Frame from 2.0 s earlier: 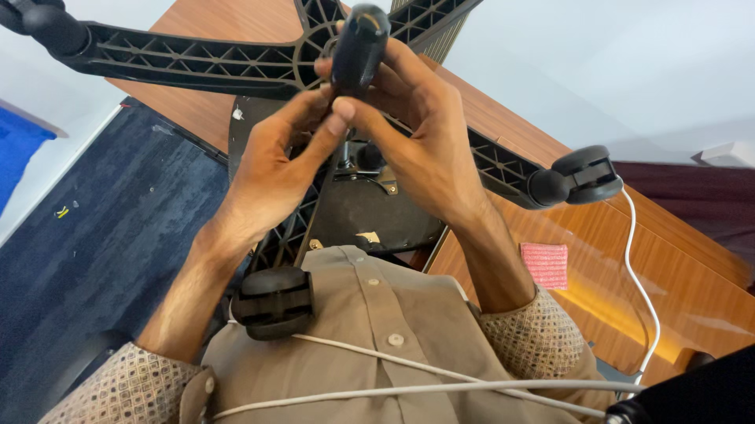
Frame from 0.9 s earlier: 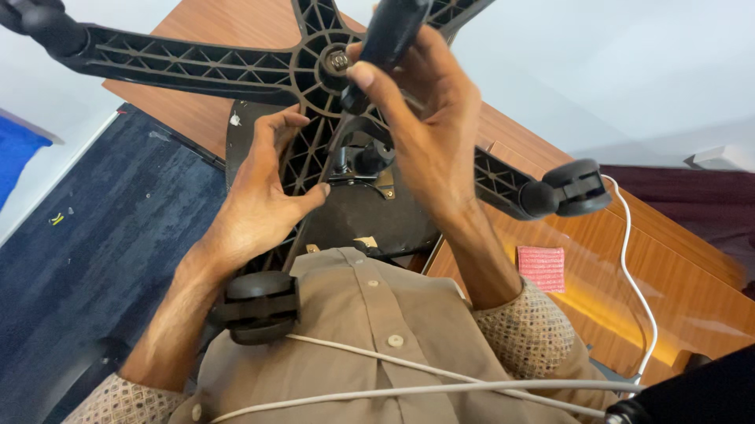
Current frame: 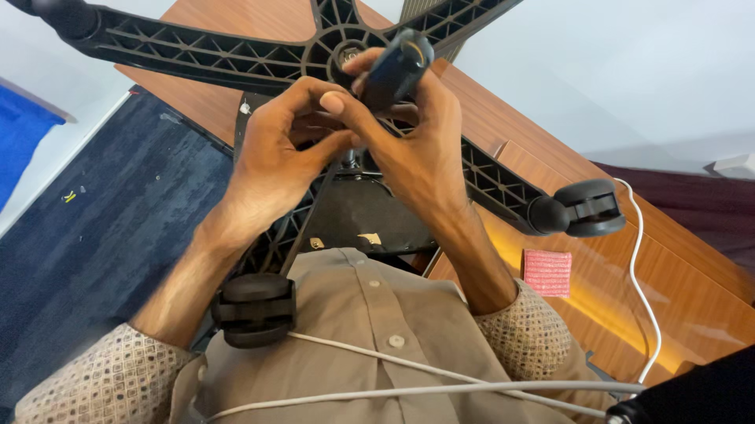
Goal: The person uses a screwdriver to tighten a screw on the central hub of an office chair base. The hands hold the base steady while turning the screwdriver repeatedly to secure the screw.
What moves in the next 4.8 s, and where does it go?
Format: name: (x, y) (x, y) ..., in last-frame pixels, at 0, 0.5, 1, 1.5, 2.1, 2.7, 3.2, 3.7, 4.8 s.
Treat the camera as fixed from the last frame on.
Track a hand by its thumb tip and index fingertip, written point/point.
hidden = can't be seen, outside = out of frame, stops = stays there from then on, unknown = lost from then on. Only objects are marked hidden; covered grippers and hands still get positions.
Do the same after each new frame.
black-handled screwdriver: (392, 75) (389, 60) (398, 65) (396, 59) (389, 47) (384, 49) (391, 50) (389, 51) (405, 62)
left hand: (355, 132)/(354, 107) (364, 125)/(361, 102) (370, 129)/(365, 107) (369, 125)/(365, 103) (355, 107)/(370, 92) (352, 108)/(369, 95) (363, 117)/(365, 82) (362, 116)/(358, 79) (370, 118)/(370, 100)
right hand: (332, 105)/(350, 68) (344, 96)/(363, 55) (359, 95)/(376, 51) (359, 97)/(377, 47) (379, 84)/(374, 42) (370, 85)/(378, 30) (368, 87)/(378, 39) (362, 82)/(376, 37) (362, 91)/(374, 45)

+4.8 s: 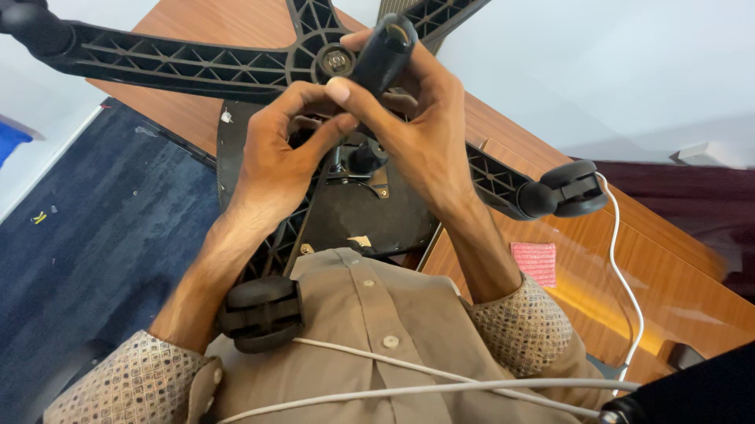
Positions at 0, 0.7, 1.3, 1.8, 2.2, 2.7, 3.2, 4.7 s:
black-handled screwdriver: (381, 61) (363, 48) (367, 55) (364, 54) (368, 52) (364, 50) (361, 53) (359, 41)
left hand: (351, 119)/(349, 101) (335, 111)/(349, 97) (359, 136)/(335, 87) (355, 120)/(345, 93) (359, 129)/(343, 81) (354, 127)/(337, 80) (348, 122)/(337, 84) (342, 114)/(345, 80)
right hand: (339, 92)/(349, 45) (359, 86)/(358, 30) (335, 94)/(350, 50) (337, 88)/(350, 51) (350, 81)/(354, 29) (338, 87)/(347, 37) (339, 96)/(349, 55) (343, 85)/(354, 28)

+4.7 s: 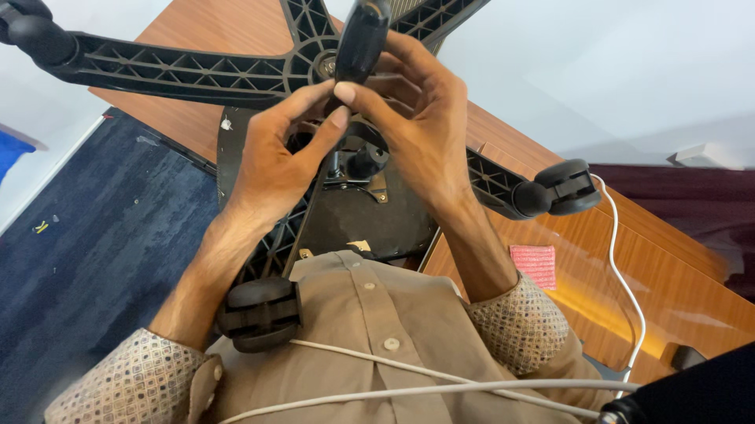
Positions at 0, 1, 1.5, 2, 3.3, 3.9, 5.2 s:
black-handled screwdriver: (360, 49) (371, 50) (380, 59) (367, 70) (370, 74) (373, 76) (353, 84)
left hand: (343, 119)/(346, 86) (344, 109)/(349, 92) (356, 119)/(345, 97) (355, 125)/(339, 89) (341, 124)/(342, 102) (344, 122)/(343, 96) (347, 139)/(332, 93)
right hand: (345, 92)/(355, 37) (340, 90)/(353, 56) (341, 95)/(360, 61) (333, 107)/(348, 54) (332, 103)/(341, 46) (341, 104)/(351, 50) (319, 120)/(330, 71)

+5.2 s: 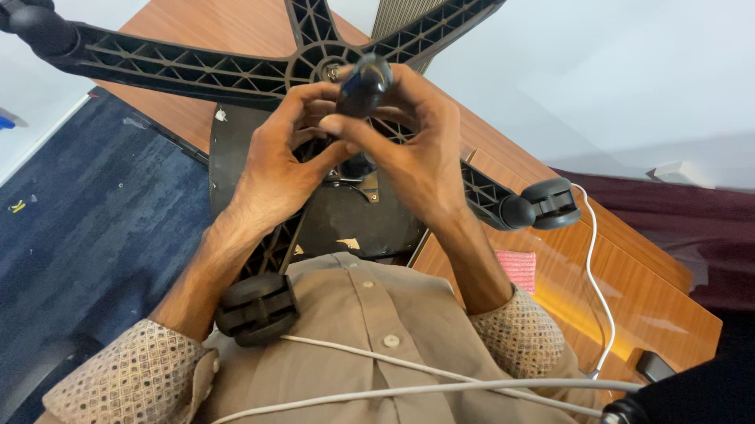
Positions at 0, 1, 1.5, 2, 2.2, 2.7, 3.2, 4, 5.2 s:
black-handled screwdriver: (362, 91) (375, 88) (380, 91) (376, 98) (380, 88) (369, 77) (368, 76) (376, 88) (372, 73)
left hand: (354, 143)/(339, 98) (355, 143)/(339, 106) (357, 139)/(344, 104) (357, 141)/(341, 106) (349, 130)/(345, 109) (341, 128)/(344, 104) (341, 122)/(344, 102) (348, 134)/(338, 110) (341, 121)/(344, 100)
right hand: (329, 125)/(341, 77) (340, 123)/(357, 69) (341, 118)/(355, 76) (335, 124)/(351, 87) (335, 113)/(347, 54) (340, 111)/(352, 54) (343, 108)/(349, 54) (338, 120)/(351, 74) (358, 106)/(363, 48)

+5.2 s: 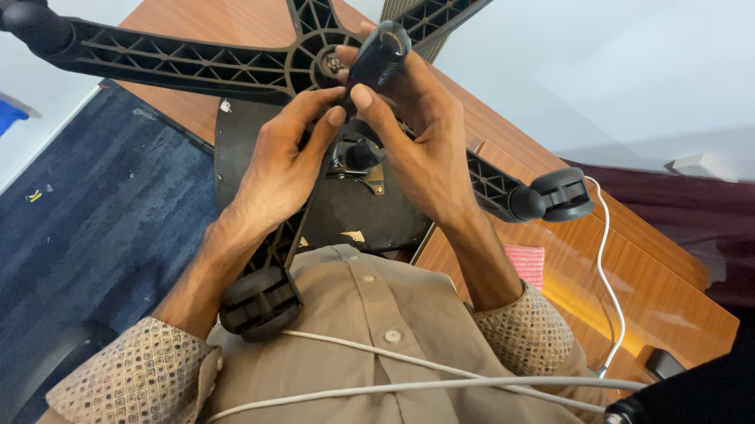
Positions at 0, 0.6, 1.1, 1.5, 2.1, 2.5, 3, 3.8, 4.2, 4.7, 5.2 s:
black-handled screwdriver: (376, 62) (371, 65) (372, 69) (370, 58) (377, 71) (368, 65) (369, 70) (362, 51) (369, 52) stops
left hand: (344, 113)/(348, 91) (356, 130)/(340, 81) (358, 135)/(342, 82) (344, 122)/(339, 90) (358, 131)/(341, 90) (358, 129)/(342, 82) (357, 133)/(339, 86) (336, 107)/(347, 82) (336, 113)/(341, 90) stops
right hand: (362, 97)/(367, 35) (351, 100)/(361, 40) (348, 105)/(358, 51) (354, 94)/(351, 44) (339, 105)/(351, 58) (341, 101)/(350, 52) (341, 109)/(353, 49) (351, 86)/(357, 39) (367, 89)/(365, 33) (366, 90)/(364, 39) (360, 96)/(363, 44)

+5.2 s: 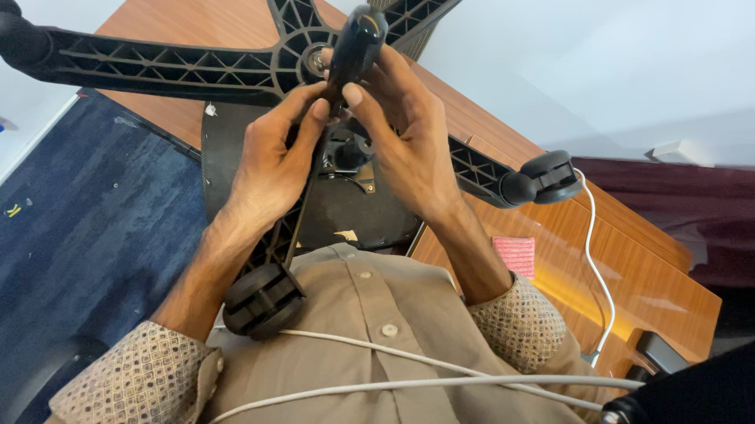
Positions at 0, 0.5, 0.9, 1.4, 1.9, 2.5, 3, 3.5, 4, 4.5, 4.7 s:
black-handled screwdriver: (355, 51) (364, 59) (414, 26) (358, 51) (334, 65) (334, 49) (339, 48) (332, 49) (337, 54) (329, 56) (333, 40)
left hand: (328, 110)/(336, 88) (333, 114)/(334, 71) (342, 118)/(329, 66) (344, 112)/(337, 71) (331, 111)/(325, 86) (334, 105)/(320, 75) (332, 104)/(326, 79) (334, 107)/(323, 76) (334, 106)/(319, 68) (331, 101)/(307, 68) (324, 102)/(310, 60)
right hand: (349, 91)/(351, 38) (347, 100)/(351, 52) (389, 66)/(415, 16) (332, 91)/(346, 56) (310, 103)/(333, 54) (316, 83)/(327, 21) (313, 80)/(322, 12) (314, 85)/(326, 16) (307, 95)/(328, 39) (310, 98)/(323, 43) (321, 90)/(328, 12)

